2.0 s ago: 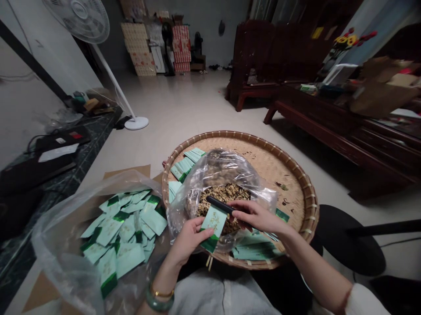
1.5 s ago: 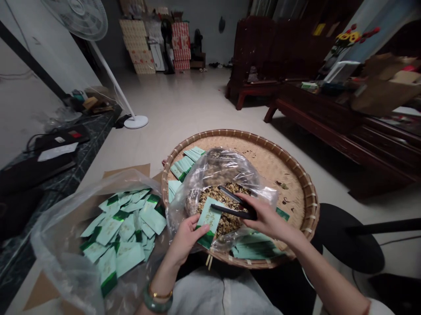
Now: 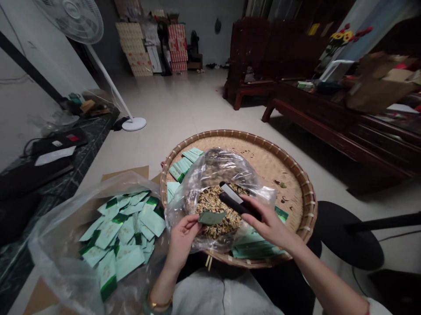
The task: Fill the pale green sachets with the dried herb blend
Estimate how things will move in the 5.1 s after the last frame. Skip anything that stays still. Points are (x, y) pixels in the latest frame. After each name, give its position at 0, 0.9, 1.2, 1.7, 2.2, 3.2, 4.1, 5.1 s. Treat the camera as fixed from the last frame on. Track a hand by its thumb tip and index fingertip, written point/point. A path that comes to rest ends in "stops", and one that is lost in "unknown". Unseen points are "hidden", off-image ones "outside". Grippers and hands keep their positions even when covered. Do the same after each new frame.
black handheld heat sealer: (239, 203) (232, 217) (233, 215) (232, 209) (228, 207) (239, 208) (243, 207) (243, 207)
pale green sachet: hidden hidden hidden hidden hidden hidden (246, 247) (225, 221)
left hand: (202, 223)/(200, 218) (205, 227)/(202, 224) (205, 227)/(200, 223) (204, 226)/(200, 222) (205, 228)/(202, 224) (200, 224)/(197, 218) (163, 211)/(159, 207) (222, 228)/(223, 223)
right hand: (242, 214)/(238, 197) (239, 228)/(231, 214) (237, 224)/(229, 208) (236, 215)/(231, 204) (231, 214)/(226, 208) (240, 207)/(241, 204) (245, 242)/(243, 243) (229, 211)/(223, 199)

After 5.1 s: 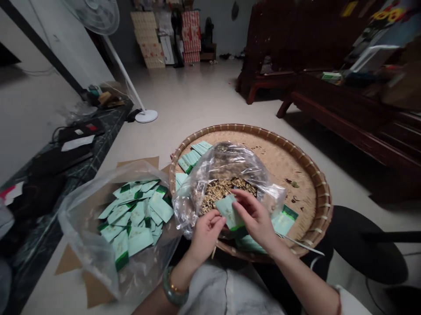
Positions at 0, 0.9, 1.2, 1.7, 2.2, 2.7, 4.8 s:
pale green sachet: (230, 213) (215, 220) (216, 217) (220, 210) (221, 204) (221, 208) (198, 201)
left hand: (228, 219)/(228, 215) (211, 209)/(212, 208) (214, 213)/(215, 210) (212, 210)/(212, 204) (210, 211)/(209, 191) (217, 215)/(223, 198) (206, 206)/(198, 193)
right hand: (236, 203)/(230, 191) (224, 207)/(216, 202) (222, 211)/(224, 215) (222, 209)/(220, 218) (228, 203)/(219, 213) (226, 210)/(222, 218) unknown

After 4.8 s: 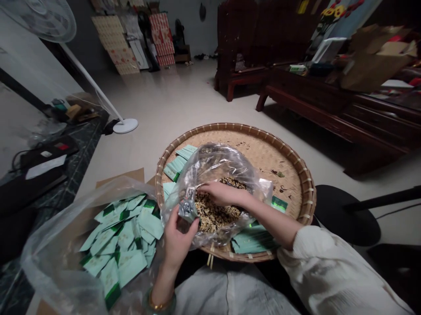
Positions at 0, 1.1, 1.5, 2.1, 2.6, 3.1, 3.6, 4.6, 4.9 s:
pale green sachet: (187, 213) (189, 216) (195, 214) (207, 212) (206, 213) (205, 213) (207, 212) (210, 209) (208, 208)
left hand: (196, 217)/(186, 204) (198, 222)/(188, 207) (200, 220)/(191, 205) (204, 219)/(204, 201) (206, 219)/(205, 202) (207, 217)/(203, 202) (206, 219)/(202, 204) (205, 225)/(203, 217) (207, 226)/(204, 222)

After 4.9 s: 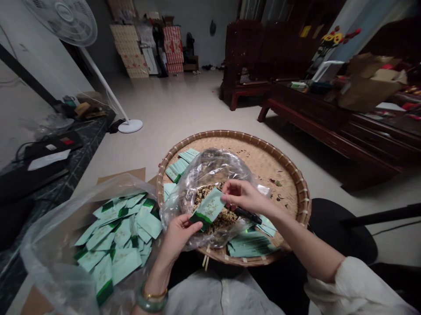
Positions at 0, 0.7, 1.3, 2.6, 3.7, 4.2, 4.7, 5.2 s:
black handheld heat sealer: (245, 213) (237, 206) (233, 202) (227, 203) (228, 204) (241, 196) (225, 205) (231, 202)
pale green sachet: (209, 208) (211, 218) (206, 215) (209, 220) (206, 217) (199, 215) (205, 220) (203, 218)
left hand: (205, 225)/(203, 222) (202, 212)/(207, 218) (214, 217)/(213, 216) (209, 222)/(211, 228) (201, 219)/(206, 229) (195, 218)/(199, 227) (203, 221)/(204, 231) (199, 220)/(201, 231)
right hand: (219, 202)/(221, 198) (208, 198)/(219, 208) (224, 195)/(224, 197) (223, 207)/(218, 202) (224, 207)/(220, 201) (234, 197)/(228, 195) (222, 209)/(218, 203) (230, 201)/(227, 197)

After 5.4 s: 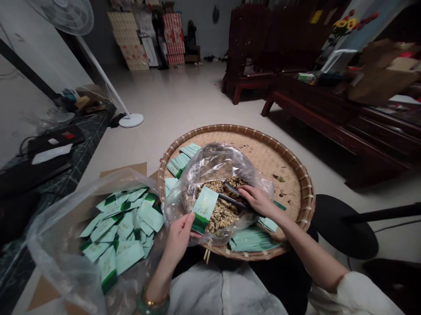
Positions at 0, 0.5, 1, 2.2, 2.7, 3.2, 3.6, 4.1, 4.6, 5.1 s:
pale green sachet: (203, 209) (213, 221) (122, 218) stops
pale green sachet: hidden hidden (245, 238) (225, 225) (229, 226) (234, 228) (237, 228) (240, 230) (240, 225) (246, 221)
left hand: (198, 214)/(201, 223) (210, 222)/(208, 236) (171, 210)/(176, 198) (221, 224)/(219, 223) (223, 223)/(223, 221) (229, 225)/(228, 222) (231, 224)/(231, 221) (232, 225)/(234, 219) (233, 225)/(236, 220) (231, 222)/(235, 219)
right hand: (239, 190)/(237, 193) (216, 193)/(224, 204) (245, 233)/(239, 233) (231, 213)/(217, 207) (240, 216)/(222, 207) (241, 220)/(231, 215) (243, 221)/(235, 216) (244, 220)/(237, 212) (244, 222)/(242, 221) (258, 217)/(254, 219)

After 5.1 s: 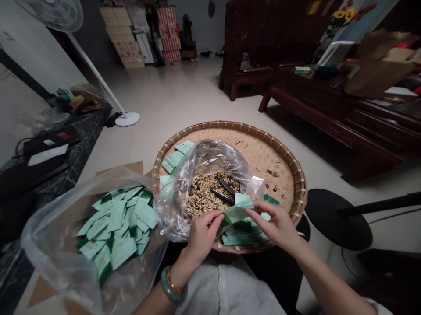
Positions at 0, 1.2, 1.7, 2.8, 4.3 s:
pale green sachet: (236, 215) (202, 212) (187, 209) stops
pale green sachet: (244, 203) (236, 207) stops
left hand: (221, 216)/(226, 214) (197, 220)/(201, 202) (185, 216)/(184, 202) (181, 215)/(180, 202) (181, 214)/(181, 201)
right hand: (246, 211)/(244, 213) (205, 214)/(205, 224) (212, 209)/(203, 193) (201, 210)/(194, 207) (200, 215)/(193, 204)

